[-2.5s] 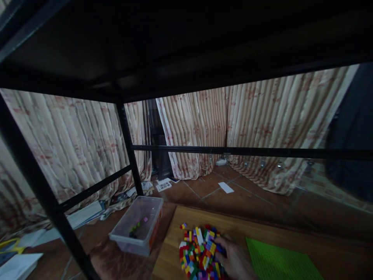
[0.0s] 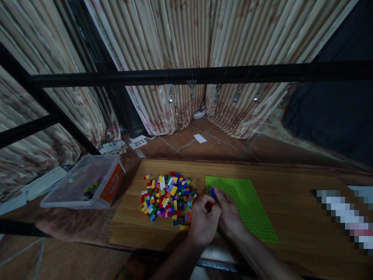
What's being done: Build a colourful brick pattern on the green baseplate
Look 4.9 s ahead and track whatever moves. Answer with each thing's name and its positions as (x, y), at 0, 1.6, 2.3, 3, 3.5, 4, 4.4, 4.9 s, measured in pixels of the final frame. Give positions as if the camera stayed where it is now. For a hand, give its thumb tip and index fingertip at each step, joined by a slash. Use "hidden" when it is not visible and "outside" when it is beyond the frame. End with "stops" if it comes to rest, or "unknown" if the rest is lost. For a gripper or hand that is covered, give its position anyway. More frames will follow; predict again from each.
blue and green brick cluster: (213, 194) (222, 186) hidden hidden hidden hidden hidden hidden
left hand: (216, 205)/(218, 209) (216, 194)/(214, 202) (209, 190)/(210, 196) (179, 195)/(183, 196) (176, 196)/(182, 200) (153, 186)/(158, 189) (156, 187)/(160, 188) (168, 183)/(171, 192)
right hand: (215, 189)/(214, 196) (224, 181)/(218, 182) (206, 191)/(203, 191) (189, 189)/(186, 190) (189, 190)/(184, 190) (179, 194)/(165, 193) (178, 196)/(171, 193) (177, 197)/(173, 190)

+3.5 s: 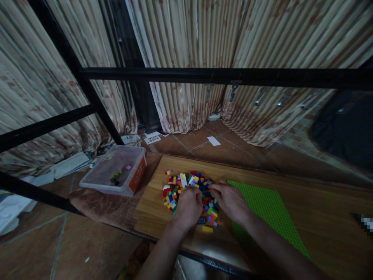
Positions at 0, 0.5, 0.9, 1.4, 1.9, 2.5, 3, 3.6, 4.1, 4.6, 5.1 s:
left hand: (199, 194)/(205, 200) (178, 181)/(182, 185) (181, 182)/(183, 185) (194, 181)/(195, 190) (190, 183)/(191, 194) (201, 181)/(200, 195) (199, 181)/(198, 196) (194, 181)/(196, 195) (196, 181)/(198, 196) (194, 187)/(193, 195) (194, 188)/(195, 193)
right hand: (212, 190)/(206, 190) (201, 193)/(187, 190) (201, 195)/(194, 190) (203, 196)/(198, 188) (206, 193)/(205, 202) (207, 183)/(206, 195) (206, 185)/(202, 191) (198, 192)/(196, 193) (198, 192)/(194, 192) (202, 188)/(200, 190) (207, 184)/(203, 188)

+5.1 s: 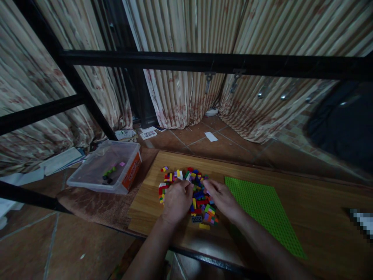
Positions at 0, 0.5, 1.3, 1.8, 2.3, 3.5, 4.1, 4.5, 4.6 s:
purple and blue brick cluster: hidden (211, 191) (208, 190) (204, 186) (199, 189) hidden hidden hidden hidden
left hand: (191, 185)/(192, 191) (212, 198)/(216, 190) (207, 196)/(210, 183) (204, 193)/(206, 181) (196, 194)/(202, 185) (168, 180)/(172, 173) (180, 189)/(180, 179) (180, 180)/(183, 173) (181, 178)/(185, 172)
right hand: (204, 181)/(200, 186) (213, 176)/(204, 185) (209, 184)/(204, 187) (208, 181)/(205, 185) unknown

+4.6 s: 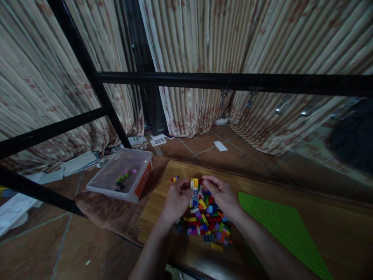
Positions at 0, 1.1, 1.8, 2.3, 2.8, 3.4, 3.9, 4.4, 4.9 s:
white, yellow and blue brick cluster: (195, 189) (189, 189) (195, 199) (194, 192) (191, 189) (191, 192) (194, 192) (196, 191) (192, 189)
left hand: (193, 190)/(197, 184) (184, 179)/(190, 190) unknown
right hand: (203, 181)/(200, 178) (198, 190)/(196, 201) (200, 183)/(196, 192) (206, 185)/(204, 174) (204, 185)/(202, 196) (203, 192)/(200, 200) (199, 192)/(194, 197) (199, 195)/(196, 194) (200, 196)/(199, 201)

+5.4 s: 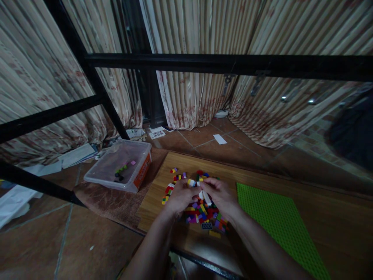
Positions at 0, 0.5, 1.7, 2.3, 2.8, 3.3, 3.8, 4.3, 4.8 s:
long white brick: (206, 198) hidden hidden hidden (213, 208) stops
small red and white brick stack: hidden hidden hidden hidden hidden (174, 184) (191, 179) (195, 183) (187, 188)
right hand: (199, 183)/(200, 188) (202, 189)/(200, 191) (199, 176)/(192, 180) (201, 182)/(196, 182) (200, 179)/(194, 178) (178, 187)/(175, 186) (194, 184)/(193, 177) (198, 182)/(192, 182) (207, 179)/(203, 176)

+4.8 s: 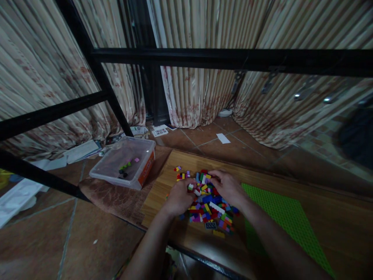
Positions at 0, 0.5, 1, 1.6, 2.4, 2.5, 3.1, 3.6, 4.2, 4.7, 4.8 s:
grey brick: hidden hidden hidden hidden hidden hidden hidden (199, 194) (204, 190) (247, 197) (260, 201)
blue brick: hidden hidden hidden hidden hidden hidden hidden (206, 196) (212, 192) (296, 214) (292, 213)
left hand: (192, 197)/(200, 187) (198, 195)/(202, 188) (206, 184)/(204, 179) (210, 185)/(205, 184) (203, 187)/(205, 185) (206, 188)/(206, 186) (194, 187)/(197, 186) (194, 193)/(198, 189) (206, 193)/(212, 191) (253, 203)/(253, 199) (264, 208)/(265, 203)
right hand: (211, 178)/(207, 175) (207, 181)/(204, 176) (209, 179)/(205, 186) (210, 181)/(203, 183) (210, 181)/(206, 185) (207, 180)/(202, 183) (215, 191)/(211, 188) (210, 198)/(206, 197) (216, 194)/(214, 194) (303, 218)/(295, 211) (294, 218)/(286, 209)

